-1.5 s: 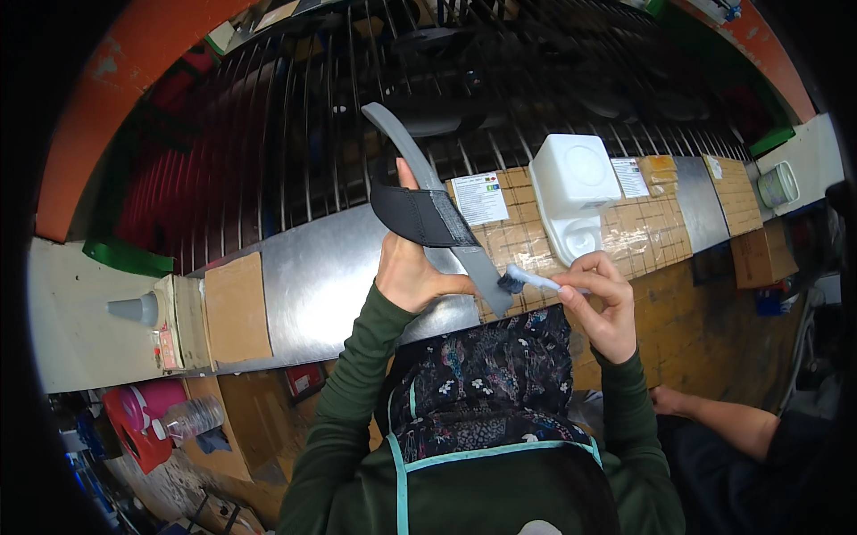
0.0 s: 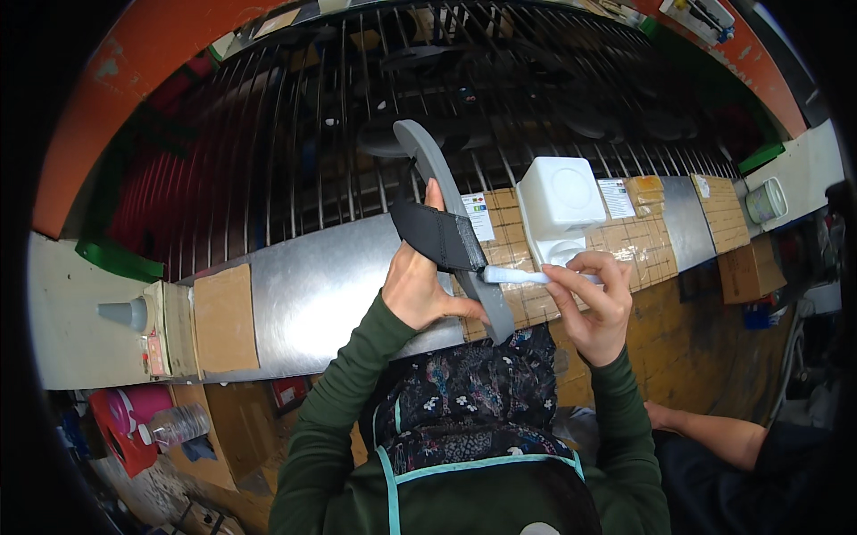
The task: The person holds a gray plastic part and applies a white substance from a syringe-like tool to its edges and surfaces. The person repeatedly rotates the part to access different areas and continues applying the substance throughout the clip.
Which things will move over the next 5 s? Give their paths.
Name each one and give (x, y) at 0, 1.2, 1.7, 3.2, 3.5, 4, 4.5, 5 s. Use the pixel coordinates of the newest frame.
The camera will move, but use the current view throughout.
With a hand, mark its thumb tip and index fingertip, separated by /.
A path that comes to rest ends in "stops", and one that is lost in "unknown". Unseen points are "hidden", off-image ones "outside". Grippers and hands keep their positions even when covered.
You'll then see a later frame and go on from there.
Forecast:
gray sandal with black strap: (453, 233) (438, 221) (430, 216) (465, 229) (474, 232) (502, 264) (512, 286) (511, 290)
white brush with black bristles: (528, 277) (526, 285) (525, 279) (525, 236) (527, 234) (519, 228) (517, 233) (520, 239)
left hand: (486, 327)/(427, 184) (473, 300)/(399, 164) (464, 282)/(390, 160) (448, 215)/(479, 210) (446, 217)/(492, 215) (442, 225)/(510, 232) (447, 232)/(524, 251) (444, 231)/(527, 255)
right hand: (548, 287)/(550, 266) (550, 292)/(549, 274) (550, 288)/(548, 269) (552, 247)/(551, 225) (552, 243)/(552, 221) (545, 238)/(543, 217) (542, 239)/(538, 219) (549, 244)/(542, 227)

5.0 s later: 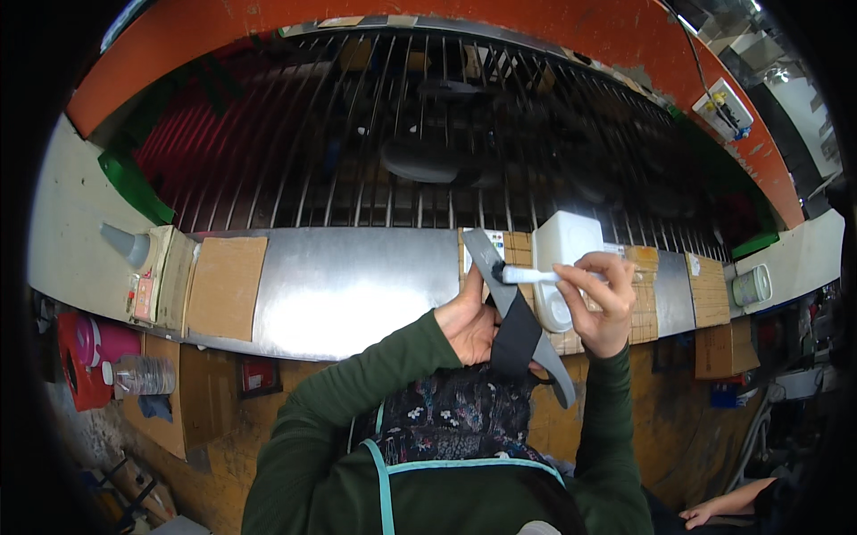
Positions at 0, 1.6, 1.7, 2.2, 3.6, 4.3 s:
gray sandal with black strap: (517, 320) (516, 332) (516, 333) (515, 329) (502, 340) (461, 314)
white brush with black bristles: (538, 276) (543, 296) (543, 297) (544, 299) (515, 300) (607, 296)
left hand: (473, 254)/(535, 293) (472, 260)/(532, 304) (472, 261)/(531, 304) (470, 253)/(532, 303) (496, 320)/(519, 303) (442, 284)/(471, 273)
right hand: (561, 285)/(559, 269) (561, 303)/(563, 286) (561, 304)/(563, 288) (561, 306)/(562, 288) (535, 298)/(535, 282) (591, 320)/(576, 309)

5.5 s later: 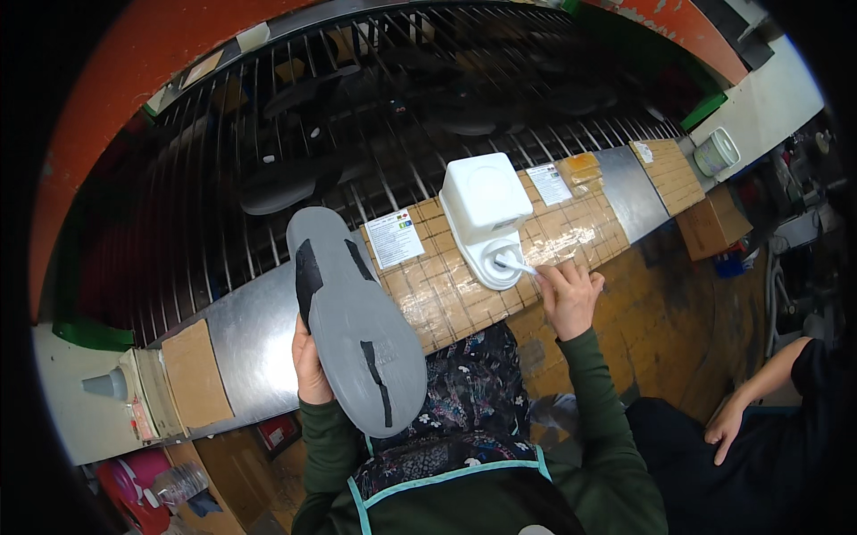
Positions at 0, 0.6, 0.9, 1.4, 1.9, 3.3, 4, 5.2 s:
gray sandal with black strap: (355, 321) (389, 296) (401, 279) (401, 283) (406, 289) (413, 289) (406, 279) (385, 255)
white brush with black bristles: (525, 269) (528, 283) (489, 283) (452, 277) (457, 250) (467, 258) (463, 277) (455, 292)
left hand: (320, 328)/(321, 294) (375, 309)/(367, 283) (395, 306)/(384, 278) (405, 320)/(391, 297) (407, 326)/(395, 307) (407, 326)/(401, 294) (400, 316)/(391, 291) (382, 281)/(370, 248)
right hand: (543, 276)/(542, 271) (534, 280)/(525, 285) (500, 298)/(500, 282) (465, 290)/(464, 274) (481, 258)/(479, 238) (492, 263)/(486, 245) (493, 275)/(483, 261) (477, 291)/(471, 276)

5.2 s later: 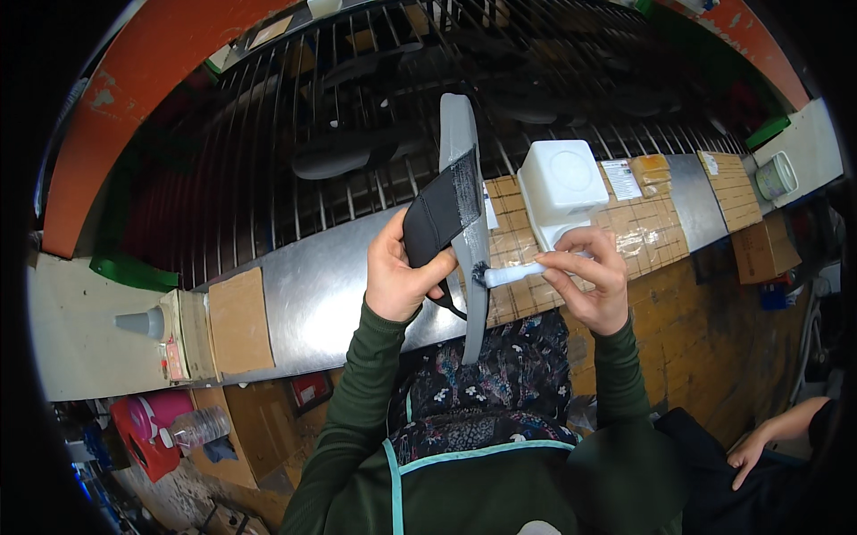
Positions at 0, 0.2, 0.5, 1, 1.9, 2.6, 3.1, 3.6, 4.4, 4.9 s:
gray sandal with black strap: (458, 223) (456, 219) (453, 213) (457, 223) (425, 210) (436, 203) (426, 188) (431, 182) (459, 197) (478, 206)
white brush with black bristles: (522, 270) (521, 273) (523, 277) (525, 286) (541, 290) (533, 242) (541, 252) (546, 247) (549, 220) (546, 215)
left hand: (452, 249)/(443, 214) (450, 244)/(440, 212) (450, 233)/(437, 208) (447, 250)/(435, 200) (440, 236)/(402, 209) (461, 237)/(418, 211) (452, 218)/(411, 195) (447, 199)/(418, 186) (455, 184)/(454, 188) (450, 185)/(465, 195)
right hand: (543, 272)/(540, 256) (543, 275)/(539, 258) (544, 279)/(541, 260) (541, 278)/(537, 260) (553, 299)/(546, 284) (553, 251)/(551, 233) (560, 260)/(559, 244) (564, 257)/(563, 240) (571, 232)/(570, 212) (569, 220)/(565, 201)

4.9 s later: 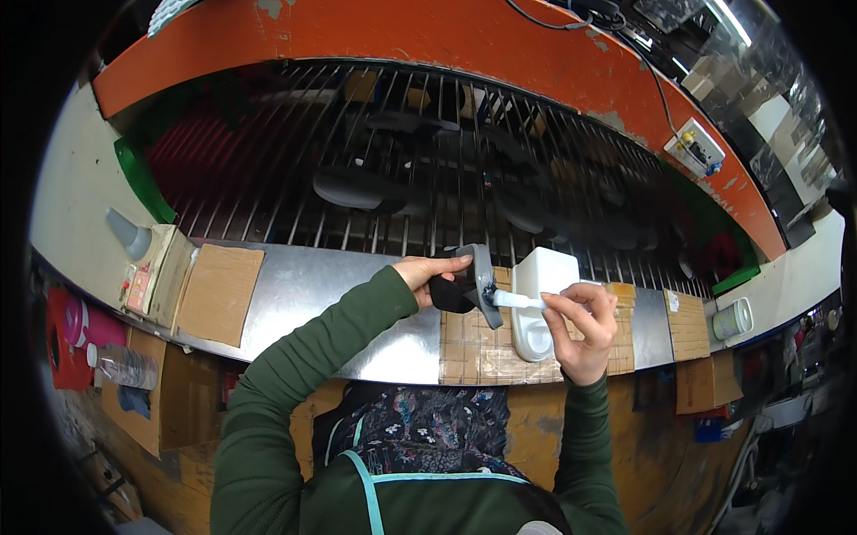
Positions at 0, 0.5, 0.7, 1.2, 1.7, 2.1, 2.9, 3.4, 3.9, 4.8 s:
gray sandal with black strap: (471, 281) (467, 280) (461, 281) (418, 283) (418, 282) (425, 293) (426, 296) (420, 286) (426, 280) (375, 259)
white brush with black bristles: (528, 302) (524, 306) (519, 310) (452, 317) (454, 297) (459, 289) (461, 304) (456, 351) (501, 322) (500, 325)
left hand: (456, 256)/(465, 268) (455, 255)/(464, 265) (449, 259)/(457, 268) (398, 282)/(411, 248) (332, 214)/(386, 233) (308, 195)/(370, 236) (317, 218)/(381, 260) (309, 204)/(369, 238) (410, 322)/(421, 270) (363, 274)/(357, 248)
right hand: (543, 311)/(546, 296) (540, 310)/(540, 295) (535, 314)/(535, 300) (474, 333)/(474, 315) (462, 328)/(466, 309) (473, 313)/(480, 294) (479, 305)/(484, 291) (464, 357)/(469, 343) (510, 321)/(495, 322) (505, 325)/(493, 330)

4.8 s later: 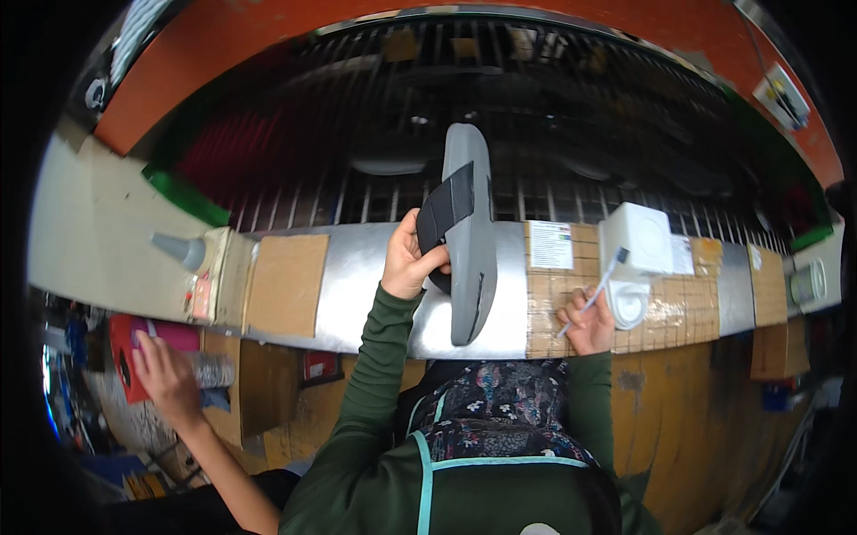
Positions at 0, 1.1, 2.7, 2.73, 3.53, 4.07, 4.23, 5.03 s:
white brush with black bristles: (597, 289) (611, 303) (659, 359) (656, 354) (528, 289) (583, 307) (595, 318) (605, 325)
gray sandal with black strap: (400, 158) (400, 158) (498, 267) (493, 263) (456, 264) (468, 264) (469, 262) (382, 262)
left hand: (452, 248)/(442, 220) (252, 176)/(256, 189) (471, 298)/(476, 285) (471, 279)/(479, 269) (423, 276)/(439, 231) (439, 278)/(447, 227) (436, 280)/(442, 224) (357, 287)/(340, 246)
right hand: (602, 289)/(591, 295) (614, 302)/(601, 309) (656, 364)/(645, 360) (652, 359)/(639, 359) (490, 328)/(511, 308) (568, 329)/(572, 327) (571, 335)/(580, 336) (577, 333)/(584, 324)

